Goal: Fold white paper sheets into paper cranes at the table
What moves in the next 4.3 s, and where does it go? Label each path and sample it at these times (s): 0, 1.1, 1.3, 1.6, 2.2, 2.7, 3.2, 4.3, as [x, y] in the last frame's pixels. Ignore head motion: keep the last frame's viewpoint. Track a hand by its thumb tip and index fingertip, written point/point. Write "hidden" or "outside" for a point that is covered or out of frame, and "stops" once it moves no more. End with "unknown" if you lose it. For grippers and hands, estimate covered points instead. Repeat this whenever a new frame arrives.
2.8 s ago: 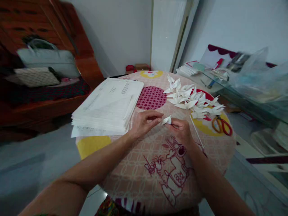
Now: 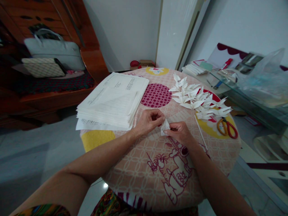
white folded paper crane: [165, 127] [166, 124] [167, 124] [167, 123] [164, 124] [162, 123] [162, 122] [167, 117]
left hand: [167, 118]/[163, 122] [164, 122]/[164, 124] [166, 123]/[165, 125] [170, 125]/[166, 124] [164, 121]/[163, 125] [165, 114]/[160, 121] [166, 115]/[161, 120] [164, 117]/[163, 117]
right hand: [165, 132]/[167, 136] [165, 130]/[166, 134] [165, 130]/[167, 134] [167, 129]/[168, 133] [164, 130]/[168, 135] [161, 128]/[163, 133] [162, 127]/[163, 132] [168, 123]/[173, 131]

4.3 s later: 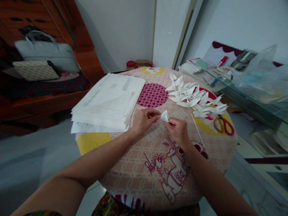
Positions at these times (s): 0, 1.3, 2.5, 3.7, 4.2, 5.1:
left hand: [161, 117]/[160, 117] [163, 117]/[160, 122] [163, 120]/[163, 122] [162, 110]/[160, 117] [160, 109]/[157, 115] [156, 111]/[158, 111]
right hand: [165, 122]/[170, 130] [165, 120]/[161, 124] [168, 116]/[165, 123] [168, 114]/[166, 116] [170, 113]/[168, 117] [171, 112]/[170, 116]

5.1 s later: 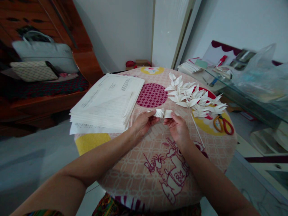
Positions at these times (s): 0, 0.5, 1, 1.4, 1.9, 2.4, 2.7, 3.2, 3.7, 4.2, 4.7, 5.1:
left hand: [155, 111]/[157, 111] [154, 112]/[155, 113] [154, 111]/[153, 114] [154, 110]/[154, 112] [157, 111]/[159, 112] [164, 114]/[160, 117] [162, 112]/[159, 116] [162, 112]/[158, 118] [158, 113]/[157, 114] [157, 114]/[157, 114] [157, 113]/[157, 113] [158, 114]/[160, 116]
right hand: [171, 112]/[169, 115] [170, 113]/[169, 116] [170, 114]/[170, 116] [172, 113]/[172, 117] [172, 113]/[171, 119] [171, 113]/[168, 118] [166, 115]/[166, 118] [166, 116]/[164, 117] [167, 115]/[166, 118] [168, 113]/[168, 118] stops

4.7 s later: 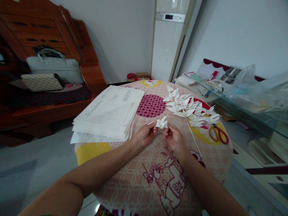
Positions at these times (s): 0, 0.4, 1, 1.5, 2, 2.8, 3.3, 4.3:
white folded paper crane: [162, 124] [162, 125] [162, 125] [162, 124] [163, 124] [162, 130] [165, 129] [163, 123]
left hand: [156, 123]/[156, 123] [157, 124]/[159, 126] [156, 123]/[156, 123] [154, 123]/[156, 123] [153, 123]/[154, 122] [156, 124]/[159, 121] [158, 131]/[163, 125] [153, 113]/[156, 120]
right hand: [167, 123]/[168, 127] [167, 122]/[164, 128] [168, 122]/[167, 129] [168, 122]/[168, 129] [170, 121]/[171, 130] [165, 125]/[169, 134] [168, 124]/[171, 133] [171, 125]/[166, 120]

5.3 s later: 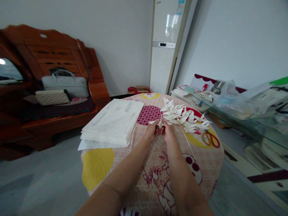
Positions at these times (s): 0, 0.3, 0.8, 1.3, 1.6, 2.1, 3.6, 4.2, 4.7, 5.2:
left hand: [160, 119]/[157, 125] [159, 118]/[157, 125] [158, 118]/[155, 125] [158, 119]/[156, 125] [157, 118]/[156, 126] [157, 119]/[155, 126] [159, 122]/[154, 126] [159, 120]/[155, 126] [157, 120]/[154, 126] [155, 121]/[154, 125]
right hand: [162, 119]/[163, 125] [163, 118]/[165, 127] [163, 120]/[164, 126] [164, 119]/[166, 127] [163, 120]/[165, 126] [164, 120]/[165, 126] [162, 121]/[166, 128] [165, 120]/[168, 127] [167, 120]/[168, 128] [168, 122]/[169, 129]

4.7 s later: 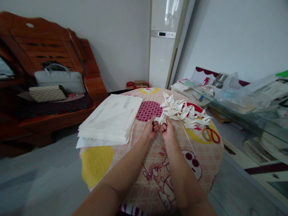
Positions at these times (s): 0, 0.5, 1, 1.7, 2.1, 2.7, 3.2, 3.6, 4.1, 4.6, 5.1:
left hand: [156, 116]/[153, 122] [154, 117]/[153, 122] [151, 116]/[150, 121] [152, 116]/[151, 121] [151, 116]/[150, 121] [150, 115]/[150, 121] [147, 112]/[152, 121] [157, 119]/[155, 122] [158, 117]/[155, 123] [154, 115]/[153, 124] [151, 115]/[150, 124]

